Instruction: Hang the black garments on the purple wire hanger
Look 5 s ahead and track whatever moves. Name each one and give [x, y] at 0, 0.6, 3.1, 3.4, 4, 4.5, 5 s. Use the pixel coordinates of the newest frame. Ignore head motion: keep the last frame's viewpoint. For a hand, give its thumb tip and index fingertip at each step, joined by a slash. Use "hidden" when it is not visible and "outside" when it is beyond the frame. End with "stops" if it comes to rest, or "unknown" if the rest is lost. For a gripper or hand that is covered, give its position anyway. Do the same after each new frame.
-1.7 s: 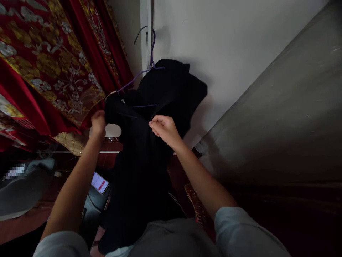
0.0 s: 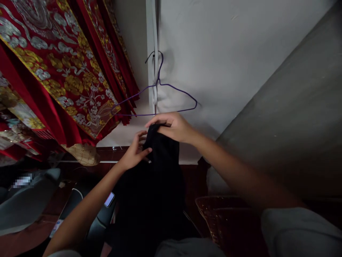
black garment: [152, 182] [149, 178] [171, 146] [171, 156] [158, 179] [158, 149] [165, 153]
purple wire hanger: [157, 93] [157, 93] [173, 70] [150, 89] [132, 133] [160, 61] [161, 85]
left hand: [150, 150]/[150, 136] [134, 153]/[135, 153] [143, 104]/[148, 96] [145, 102]/[148, 99] [122, 140]/[129, 137] [146, 146]/[148, 135] [154, 126]/[151, 127]
right hand: [154, 128]/[148, 128] [163, 111]/[171, 118] [252, 69]/[231, 76] [212, 148]/[196, 139] [182, 133]/[181, 137] [223, 70]/[206, 77] [229, 88]/[211, 97]

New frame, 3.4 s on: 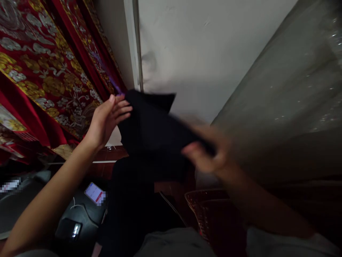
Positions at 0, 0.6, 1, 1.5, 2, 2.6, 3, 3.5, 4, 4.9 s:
black garment: [147, 153] [139, 176] [141, 148] [149, 151] [151, 154] [133, 148] [137, 152] [138, 152] [136, 150] [141, 149]
purple wire hanger: [121, 94] [114, 133] [134, 66] [138, 89] [133, 94] stops
left hand: [122, 104]/[127, 101] [105, 140]/[111, 137] [130, 145]/[131, 135] [139, 126]/[136, 127] [131, 145]/[131, 142] [138, 162]/[135, 158] [138, 160]/[133, 155] [145, 166]/[144, 165] [146, 169]/[144, 170] [144, 99]/[142, 99]
right hand: [178, 145]/[170, 137] [161, 132]/[163, 135] [194, 74]/[182, 80] [201, 90]/[188, 98] [203, 110]/[210, 103] [145, 158]/[145, 163] [146, 160]/[147, 169] [145, 160]/[146, 167] [135, 123]/[141, 130] [145, 93]/[150, 105]

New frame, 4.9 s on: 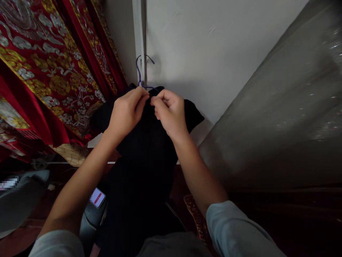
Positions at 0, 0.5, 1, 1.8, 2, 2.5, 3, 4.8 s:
black garment: [145, 150] [141, 152] [146, 165] [142, 178] [132, 171] [140, 164] [138, 163] [150, 150]
purple wire hanger: [142, 85] [142, 85] [142, 85] [142, 85] [142, 85] [142, 85] [143, 95] [144, 90]
left hand: [149, 99]/[148, 99] [102, 94]/[103, 96] [125, 139]/[124, 143] [135, 163]/[130, 160] [117, 151]/[116, 151] [107, 133]/[112, 133] [109, 116]/[116, 108] [123, 105]/[125, 105]
right hand: [152, 93]/[155, 106] [153, 133]/[156, 138] [159, 155]/[157, 156] [157, 127]/[151, 114] [156, 109]/[155, 104] [169, 110]/[179, 114] [166, 115]/[171, 118] [194, 91]/[193, 88]

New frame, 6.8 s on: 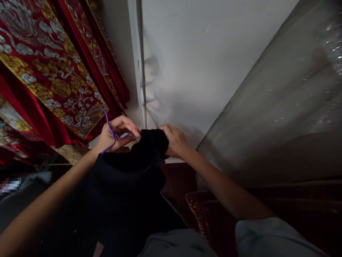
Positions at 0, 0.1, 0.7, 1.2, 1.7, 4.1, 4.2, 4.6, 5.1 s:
black garment: [131, 189] [130, 186] [146, 151] [151, 159] [151, 145] [154, 154] [152, 157] [151, 159] [143, 189]
purple wire hanger: [119, 138] [122, 133] [142, 88] [144, 96] stops
left hand: [141, 139]/[134, 130] [132, 131]/[128, 124] [132, 148]/[142, 134] [154, 144]/[151, 144] [155, 160]/[148, 151] [118, 126]/[118, 132] [123, 134]/[123, 141] [130, 149]/[129, 148] [144, 144]/[149, 148]
right hand: [160, 144]/[156, 132] [164, 140]/[162, 128] [177, 112]/[184, 98] [173, 119]/[183, 96] [155, 161]/[154, 158] [165, 143]/[167, 147] [166, 150]/[169, 155] [168, 152]/[170, 156] [141, 155]/[143, 145]

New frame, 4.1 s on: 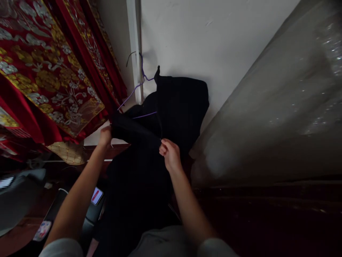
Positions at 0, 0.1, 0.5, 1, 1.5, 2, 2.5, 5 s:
black garment: [150, 153] [148, 156] [147, 158] [137, 190] [136, 187] [135, 173] [138, 165] [139, 158]
purple wire hanger: [143, 87] [143, 87] [143, 87] [143, 87] [143, 87] [143, 87] [157, 86] [137, 81]
left hand: [114, 123]/[113, 130] [119, 133]/[118, 139] [126, 147]/[125, 147] [139, 143]/[145, 147] [135, 149]/[138, 147] [117, 150]/[113, 157] [112, 124]/[107, 133] [129, 115]/[129, 103]
right hand: [161, 142]/[164, 146] [162, 149]/[165, 154] [164, 151]/[166, 155] [137, 155]/[139, 144] [141, 147]/[140, 149] [150, 102]/[154, 110] [174, 106]/[185, 113] [157, 142]/[153, 139]

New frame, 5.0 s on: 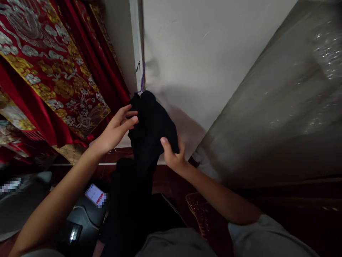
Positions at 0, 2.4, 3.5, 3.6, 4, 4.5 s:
purple wire hanger: [143, 86] [143, 94] stops
left hand: [135, 117]/[135, 106] [141, 152]/[142, 149] [149, 169]/[142, 166] [149, 169]/[141, 167] [145, 167]/[134, 159] [146, 168]/[149, 166]
right hand: [162, 142]/[157, 140] [201, 103]/[190, 103] [155, 166]/[157, 164] [154, 165]/[154, 165] [155, 165]/[155, 166] [148, 171]/[146, 167]

